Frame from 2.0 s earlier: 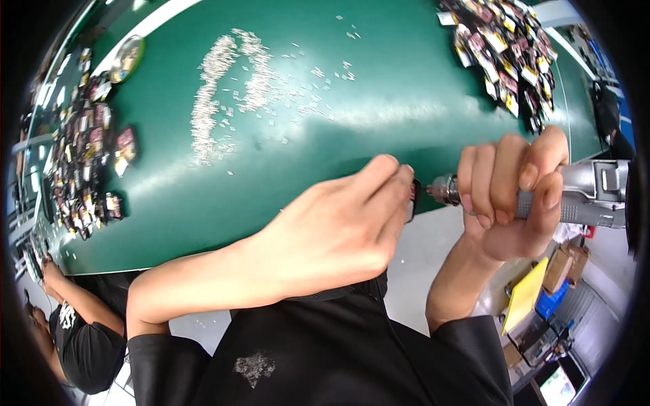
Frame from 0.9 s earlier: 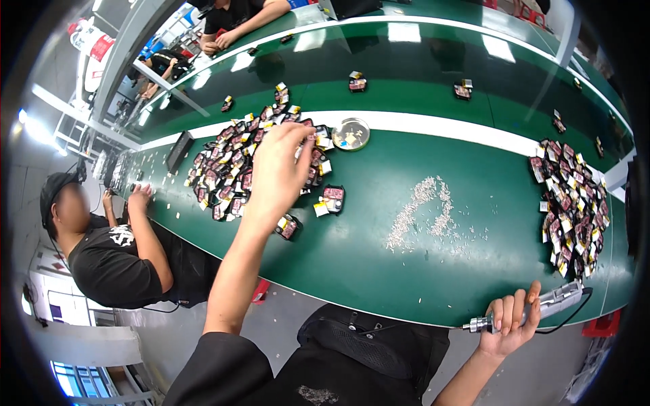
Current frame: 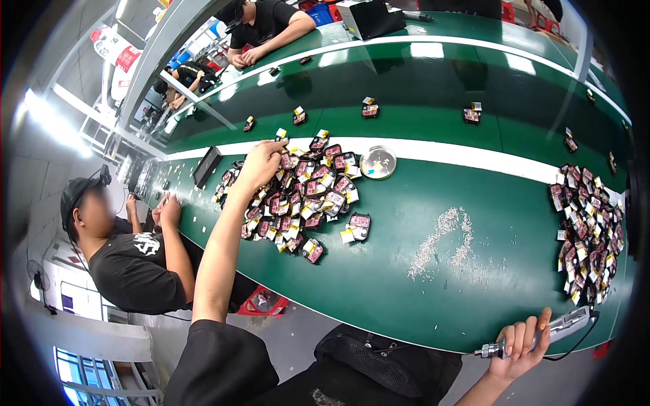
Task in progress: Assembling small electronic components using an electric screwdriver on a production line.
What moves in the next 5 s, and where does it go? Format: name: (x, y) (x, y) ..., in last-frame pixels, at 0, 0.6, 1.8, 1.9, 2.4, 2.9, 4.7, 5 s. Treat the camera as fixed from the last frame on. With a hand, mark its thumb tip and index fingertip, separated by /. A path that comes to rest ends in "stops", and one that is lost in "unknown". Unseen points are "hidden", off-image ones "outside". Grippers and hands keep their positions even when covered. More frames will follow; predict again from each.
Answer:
silver electric screwdriver: (538, 336) (541, 331) (541, 332) (537, 329) (547, 332) (545, 328) (538, 335) (546, 315)
small black and pink component: (249, 124) (238, 122) (342, 97) (339, 91) (455, 92) (547, 112) hidden hidden
left hand: (275, 152)/(284, 146) (241, 126)/(235, 117) (345, 114)/(349, 102) (350, 111)/(354, 98) (445, 112)/(453, 101) (531, 132)/(538, 122) unknown
right hand: (550, 322)/(542, 326) (550, 320)/(544, 322) (549, 324)/(542, 325) (547, 323)/(540, 322) (538, 331)/(533, 329) (529, 324)/(527, 325) (538, 318)/(531, 321) (554, 303)/(548, 305)

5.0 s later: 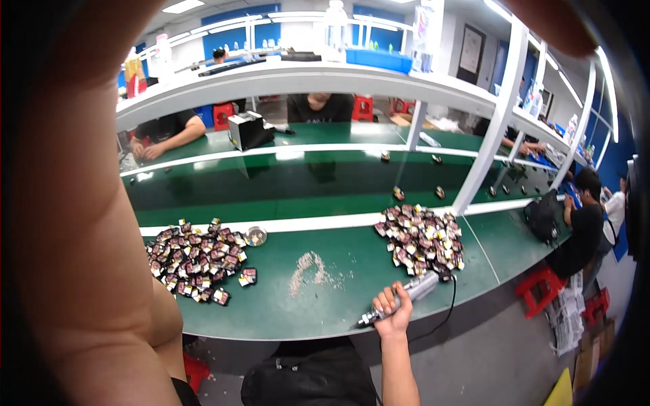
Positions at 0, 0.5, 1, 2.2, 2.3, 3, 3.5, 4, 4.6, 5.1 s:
silver electric screwdriver: (404, 296) (405, 305) (407, 301) (407, 306) (407, 306) (408, 305) (416, 304) (419, 307) stops
right hand: (405, 287)/(401, 291) (392, 300)/(389, 301) (394, 298)/(392, 299) (409, 299)/(405, 301) (410, 298)/(405, 300) (402, 302)/(398, 304) (414, 297)/(409, 300) (422, 299)/(417, 302) stops

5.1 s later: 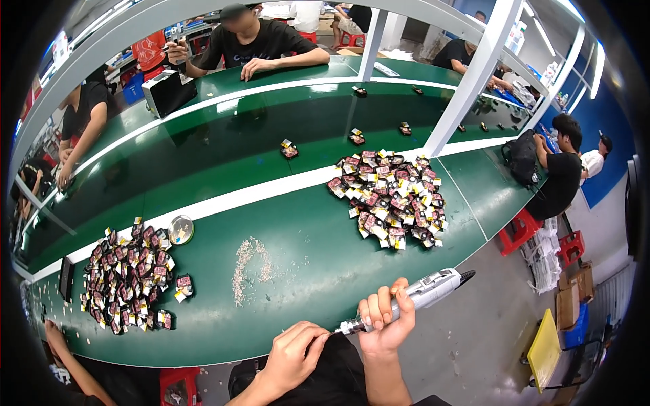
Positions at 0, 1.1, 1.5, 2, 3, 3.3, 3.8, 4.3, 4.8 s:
silver electric screwdriver: (406, 299) (396, 289) (396, 287) (395, 290) (398, 292) (395, 290) (396, 289) (393, 287) (399, 293)
small black and pink component: (288, 149) (288, 149) (288, 149) (288, 149) (288, 149) (288, 149) (233, 167) (222, 165) (243, 271)
left hand: (325, 336)/(323, 333) (306, 179)/(303, 156) (311, 184)/(311, 160) (291, 188)/(289, 166) (236, 217)/(235, 202) (234, 194)/(235, 179) (225, 173)/(239, 157) (223, 175)/(231, 156) (265, 278)/(271, 252)
right hand: (405, 288)/(397, 293) (391, 278)/(387, 281) (391, 277)/(386, 281) (393, 279)/(387, 282) (397, 277)/(391, 280) (397, 276)/(392, 278) (395, 276)/(390, 278) (394, 274)/(388, 277) (403, 278)/(398, 281)

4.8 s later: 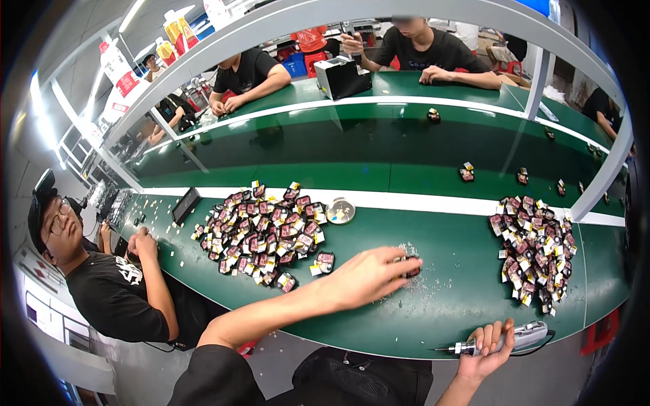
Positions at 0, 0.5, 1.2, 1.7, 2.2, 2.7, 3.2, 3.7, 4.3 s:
silver electric screwdriver: (503, 340) (492, 349) (448, 361) (451, 357) (489, 336) (482, 327) (479, 326) (499, 331) (489, 328)
small black and pink component: (410, 266) (400, 335) (409, 341) (409, 343) (407, 349) (412, 348) (421, 346) (376, 309) hidden
left hand: (404, 279)/(421, 258) (391, 343)/(408, 324) (401, 341)/(413, 330) (392, 350)/(408, 333) (386, 353)/(406, 336) (388, 352)/(408, 335) (393, 357)/(411, 339) (353, 317)/(366, 299) (345, 265)/(349, 254)
right hand: (513, 327)/(507, 328) (507, 336)/(500, 336) (432, 354)/(429, 353) (434, 353)/(431, 352) (505, 335)/(485, 329) (489, 320)/(475, 319) (439, 331)/(445, 333) (500, 325)/(491, 319) (498, 314)/(491, 315)

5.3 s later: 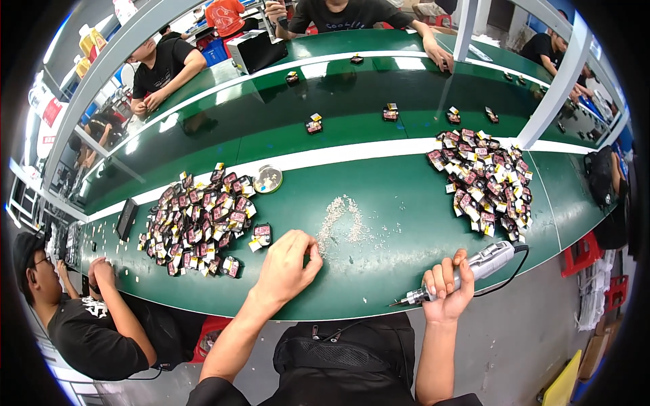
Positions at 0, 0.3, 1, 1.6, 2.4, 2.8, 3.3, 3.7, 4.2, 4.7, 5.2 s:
silver electric screwdriver: (465, 272) (469, 275) (475, 286) (475, 285) (486, 279) (465, 272) (462, 272) (462, 269) (462, 270) (466, 298) (445, 300)
small black and pink component: (314, 124) (314, 124) (314, 124) (314, 124) (314, 124) (314, 124) (252, 126) (244, 129) (294, 150) (396, 277) (401, 278)
left hand: (313, 248)/(312, 246) (355, 291)/(356, 288) (377, 307)/(380, 307) (378, 304)/(379, 308) (388, 279)/(395, 262) (259, 146)/(264, 129) (262, 145)/(261, 125) (253, 148)/(255, 131) (286, 172)/(287, 151) (379, 290)/(391, 265) (384, 289)/(399, 271)
right hand: (466, 259)/(460, 262) (473, 260)/(465, 265) (472, 273)/(465, 276) (463, 270)/(460, 272) (491, 261)/(485, 263) (469, 255)/(463, 258) (470, 256)/(464, 259) (470, 255)/(464, 257) (471, 256)/(466, 259) (470, 287)/(462, 289) (433, 296)/(428, 297)

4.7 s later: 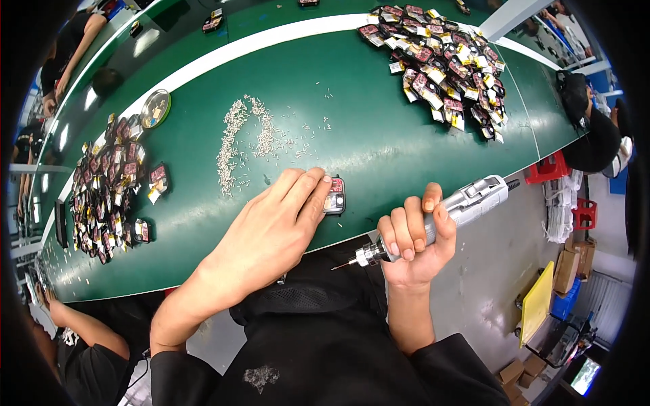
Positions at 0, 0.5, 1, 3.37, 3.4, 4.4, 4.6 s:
silver electric screwdriver: (439, 220) (410, 226) (412, 228) (425, 178) (427, 177) (424, 219) (409, 238)
small black and pink component: (333, 196) (343, 194) (351, 210) hidden hidden hidden hidden
tiny silver screw: hidden hidden hidden hidden hidden (289, 259) (289, 272)
left hand: (314, 218)/(322, 181) (321, 214)/(335, 188) (328, 230)/(337, 203) (221, 133)/(222, 117) (221, 132)/(223, 117) (280, 258)/(277, 251) (277, 267)/(290, 270)
right hand: (443, 204)/(432, 208) (391, 221)/(384, 222) (384, 221)/(374, 222) (429, 160)/(417, 165) (429, 159)/(417, 165) (480, 179)/(461, 188) (489, 201)/(459, 206)

